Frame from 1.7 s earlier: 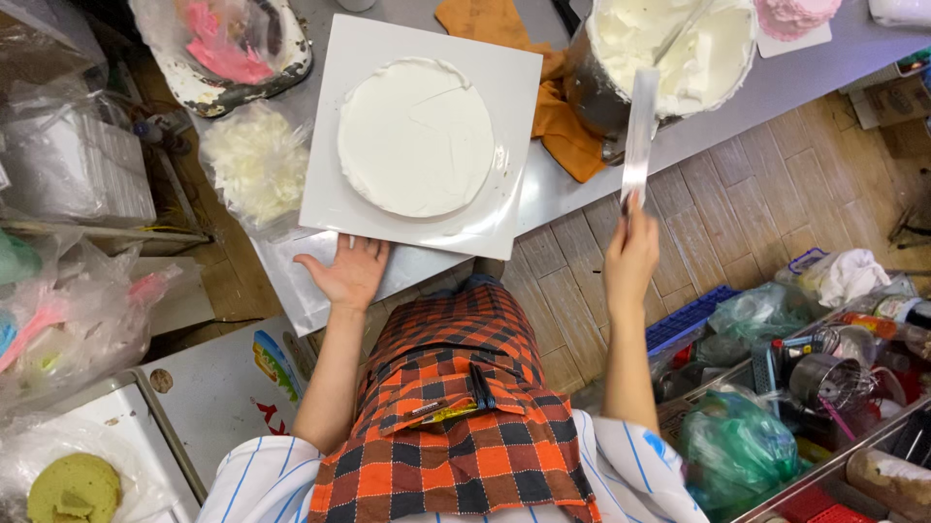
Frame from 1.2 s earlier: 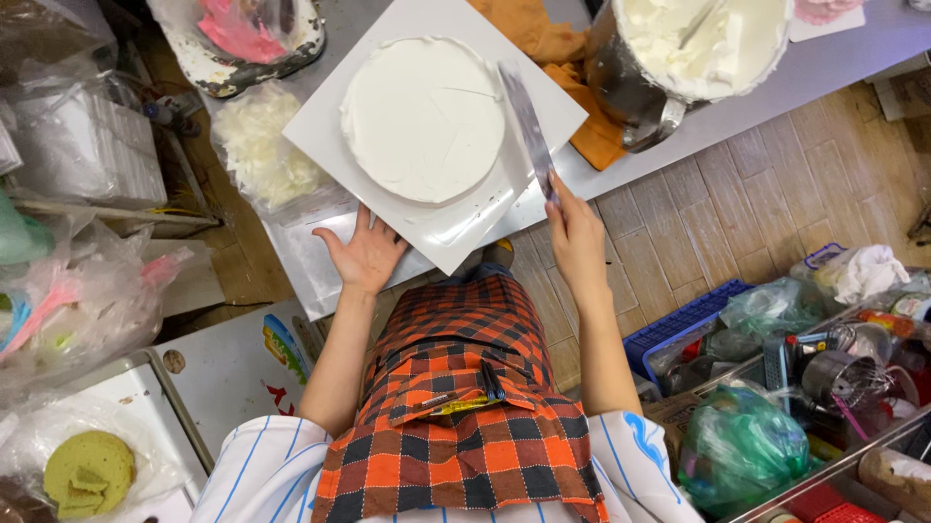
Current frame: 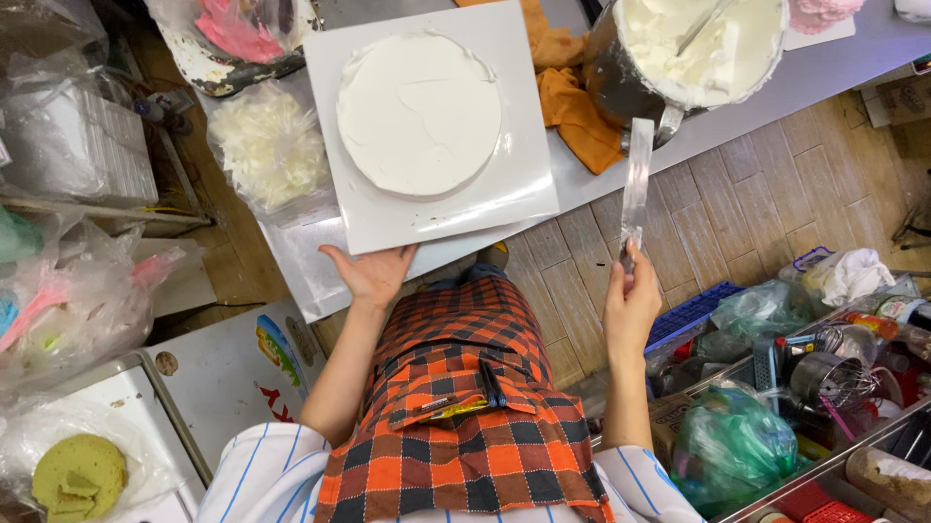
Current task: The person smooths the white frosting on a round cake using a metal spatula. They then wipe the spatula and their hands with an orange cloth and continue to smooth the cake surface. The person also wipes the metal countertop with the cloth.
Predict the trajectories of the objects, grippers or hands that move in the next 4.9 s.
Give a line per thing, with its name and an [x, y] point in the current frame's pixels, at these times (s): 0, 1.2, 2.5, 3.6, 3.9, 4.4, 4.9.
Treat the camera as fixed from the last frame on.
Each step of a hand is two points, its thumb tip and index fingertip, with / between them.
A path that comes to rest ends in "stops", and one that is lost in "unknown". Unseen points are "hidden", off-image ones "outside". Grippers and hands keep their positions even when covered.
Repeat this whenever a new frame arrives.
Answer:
round white frosted cake on square white board: [420, 115] [410, 108] [433, 93] [444, 95] [456, 97] [446, 96] [466, 104]
metal icing spatula with pink handle: [634, 208] [659, 82] [585, 87] [527, 101] [466, 168] [660, 134] [578, 127]
left hand: [317, 252]/[374, 210] [335, 251]/[406, 221] [334, 250]/[408, 225] [348, 245]/[413, 220] [345, 247]/[408, 221] [341, 246]/[409, 222] [344, 241]/[398, 209]
right hand: [617, 266]/[632, 243] [636, 130]/[656, 98] [582, 149]/[587, 115] [551, 157]/[551, 126] [516, 209]/[505, 184] [636, 203]/[651, 177] [590, 191]/[596, 161]

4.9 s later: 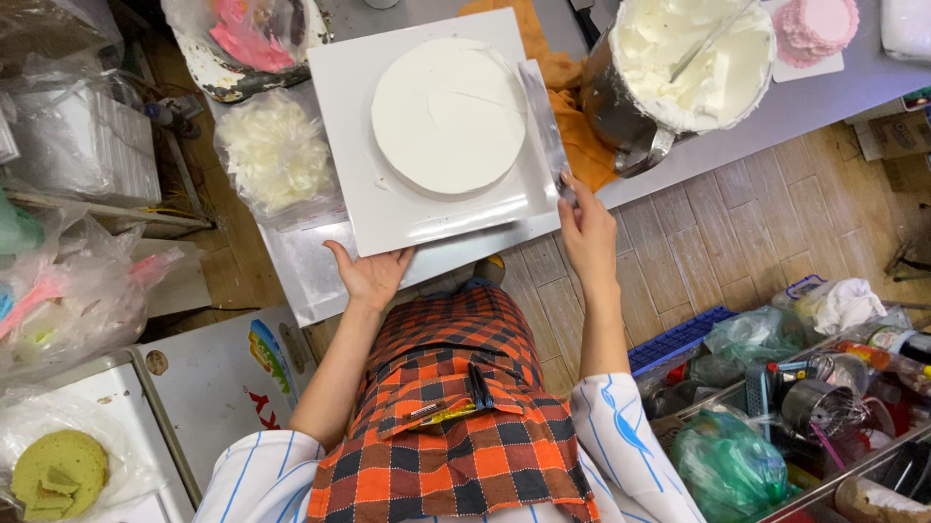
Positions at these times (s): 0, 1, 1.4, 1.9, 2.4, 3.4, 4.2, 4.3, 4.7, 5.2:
round white frosted cake on square white board: [448, 116] [446, 120] [443, 127] [454, 129] [440, 127] [417, 135] [417, 146] stops
metal icing spatula with pink handle: [551, 142] [656, 175] [569, 176] [493, 165] [666, 90] [574, 142] [584, 179] [566, 189] [497, 198] [497, 198]
kitchen knife with black handle: [585, 19] [585, 19] [585, 19] [585, 19] [585, 19] [585, 19] [585, 19] [585, 19] [585, 19] outside
left hand: [321, 244]/[378, 215] [322, 239]/[385, 212] [331, 230]/[396, 210] [329, 240]/[394, 215] [322, 244]/[384, 216] [353, 284]/[389, 242] [523, 230]/[522, 222] [524, 230]/[524, 222] [540, 231]/[549, 221] [596, 178]/[612, 177]
right hand: [562, 204]/[568, 176] [634, 232]/[652, 209] [578, 235]/[588, 212] [514, 221]/[513, 196] [647, 150]/[667, 120] [624, 147]/[668, 118] [665, 198]/[687, 155] [635, 209]/[649, 170] [569, 164]/[564, 140] [582, 39]/[593, 10]

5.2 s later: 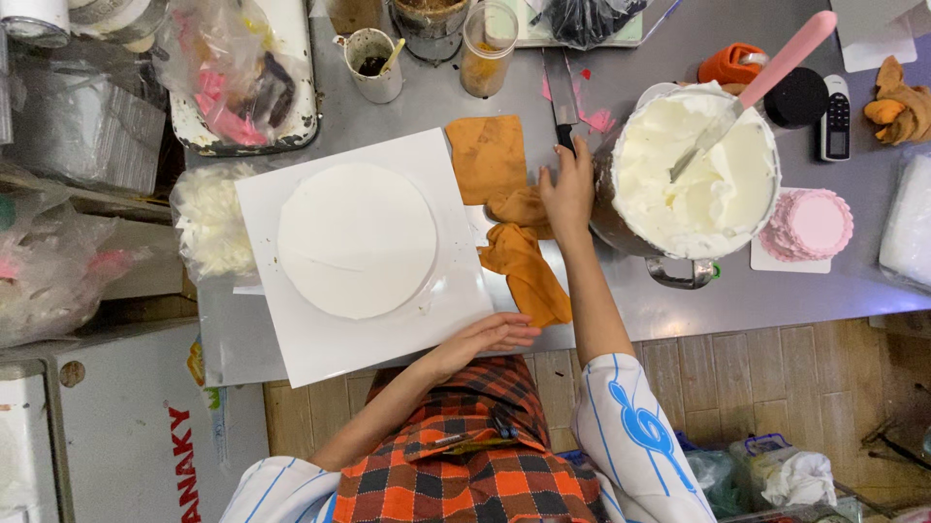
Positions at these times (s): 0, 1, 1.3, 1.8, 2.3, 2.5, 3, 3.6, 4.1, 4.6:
kitchen knife with black handle: [560, 105] [547, 184] stops
clear plastic scraper sheet: [577, 99] [577, 99] [564, 90] [555, 118] [553, 107] [550, 44] [681, 317] [662, 362] [663, 385] [699, 371]
stained dull orange cloth: [519, 209] [519, 209] [519, 209] [519, 209] [519, 209] [519, 209] [519, 209] [519, 209] [540, 224] [629, 322]
bright orange cloth: [525, 273] [525, 273] [525, 273] [525, 273] [525, 273] [525, 273] [525, 273] [615, 327] [755, 443] [755, 443]
left hand: [507, 322]/[531, 318] [539, 294]/[559, 290] [539, 292]/[556, 288] [524, 277]/[553, 280] [508, 283]/[544, 287] [513, 294]/[549, 302] [539, 353]/[547, 348] [579, 305]/[585, 282] [556, 214]/[539, 200] [639, 341]/[657, 301]
right hand: [545, 167]/[560, 145] [549, 222]/[566, 194] [547, 76]/[565, 51] [542, 101]/[559, 75] [543, 97]/[560, 81] [553, 29]/[575, 26] [731, 315]/[693, 307] [685, 334]/[624, 320] [687, 354]/[629, 331] [695, 328]/[646, 339]

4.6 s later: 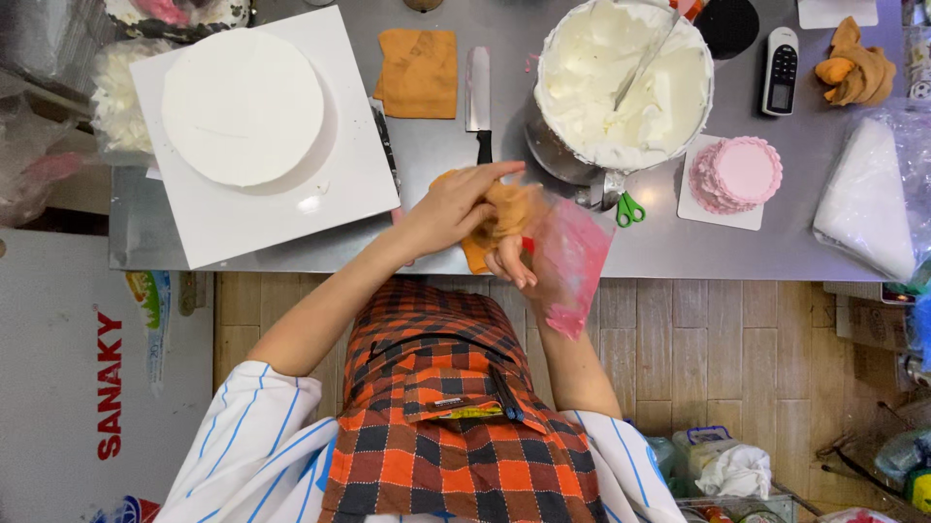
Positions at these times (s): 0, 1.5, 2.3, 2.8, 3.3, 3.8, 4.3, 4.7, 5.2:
clear plastic scraper sheet: [567, 263] [541, 309] [582, 273] [585, 265] [723, 239] [504, 257] [627, 278] [578, 288] [487, 307]
stained dull orange cloth: [502, 208] [511, 289] [531, 269] [529, 278] [523, 278] [488, 199] [490, 177] [517, 159] [494, 210]
left hand: [493, 211]/[512, 168] [521, 287]/[540, 268] [535, 278]/[535, 263] [537, 286]/[541, 274] [525, 284]/[522, 282] [509, 234]/[512, 200] [516, 212]/[497, 138] [531, 173]/[523, 144] [526, 182]/[506, 173]
right hand: [561, 212]/[507, 217] [529, 283]/[554, 283] [606, 263]/[592, 279] [621, 257]/[597, 268] [812, 283]/[759, 254] [491, 279]/[490, 249] [667, 286]/[650, 268] [606, 272]/[586, 277] [478, 293]/[486, 285]

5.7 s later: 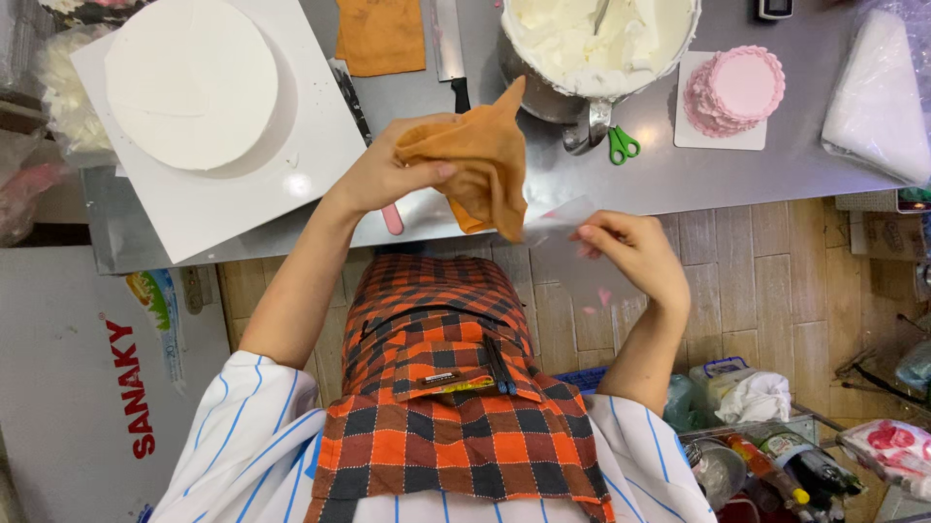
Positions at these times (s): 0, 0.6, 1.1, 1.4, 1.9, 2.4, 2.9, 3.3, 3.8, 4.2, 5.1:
clear plastic scraper sheet: [579, 256] [535, 232] [528, 209] [538, 215] [537, 229] [535, 244] [519, 263] [537, 253] [515, 242] [549, 191] [560, 184]
stained dull orange cloth: [474, 157] [470, 134] [458, 175] [485, 209] [482, 194] [491, 208] [492, 229] [489, 209] [463, 187] [507, 205] [488, 185]
left hand: [455, 170]/[474, 133] [466, 180]/[471, 100] [490, 229]/[506, 173] [478, 270]/[495, 251] [483, 192]/[484, 163] [497, 206]/[485, 190] [504, 206]/[489, 195] [487, 199]/[496, 177] [470, 165]/[468, 154] [521, 213]/[518, 193] [499, 181]/[495, 163]
right hand: [583, 230]/[578, 237] [545, 217]/[559, 218] [532, 198]/[546, 196] [534, 170]/[533, 161] [503, 188]/[510, 176] [521, 223]/[536, 217] [510, 250]/[532, 257] [525, 239]/[543, 247] [517, 223]/[530, 241] [567, 191]/[559, 223] [622, 211]/[590, 163]

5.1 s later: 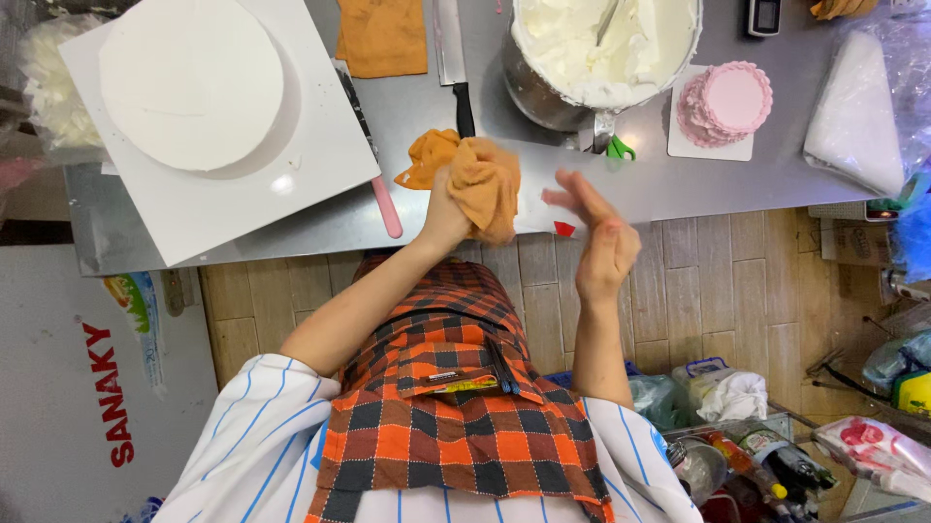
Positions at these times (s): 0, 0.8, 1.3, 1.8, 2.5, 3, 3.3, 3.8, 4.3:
clear plastic scraper sheet: [560, 189] [495, 262] [574, 167] [664, 267] [532, 279] [614, 231] [614, 273] [580, 271] [547, 204]
stained dull orange cloth: [484, 187] [445, 162] [494, 251] [488, 162] [480, 192] [503, 186] [500, 197] [503, 204] [524, 214]
left hand: [496, 184]/[491, 165] [422, 148]/[456, 129] [476, 222]/[505, 214] [501, 198]/[507, 101] [472, 206]/[504, 126] [408, 140]/[428, 100] [426, 192]/[446, 133] [469, 170]/[469, 143] [506, 225]/[521, 222]
right hand: [621, 217]/[590, 168] [527, 280]/[489, 255] [608, 159]/[602, 180] [722, 229]/[715, 180] [525, 236]/[512, 235] [626, 171]/[621, 165] [613, 228]/[612, 206] [608, 252]/[586, 252] [555, 208]/[540, 202]

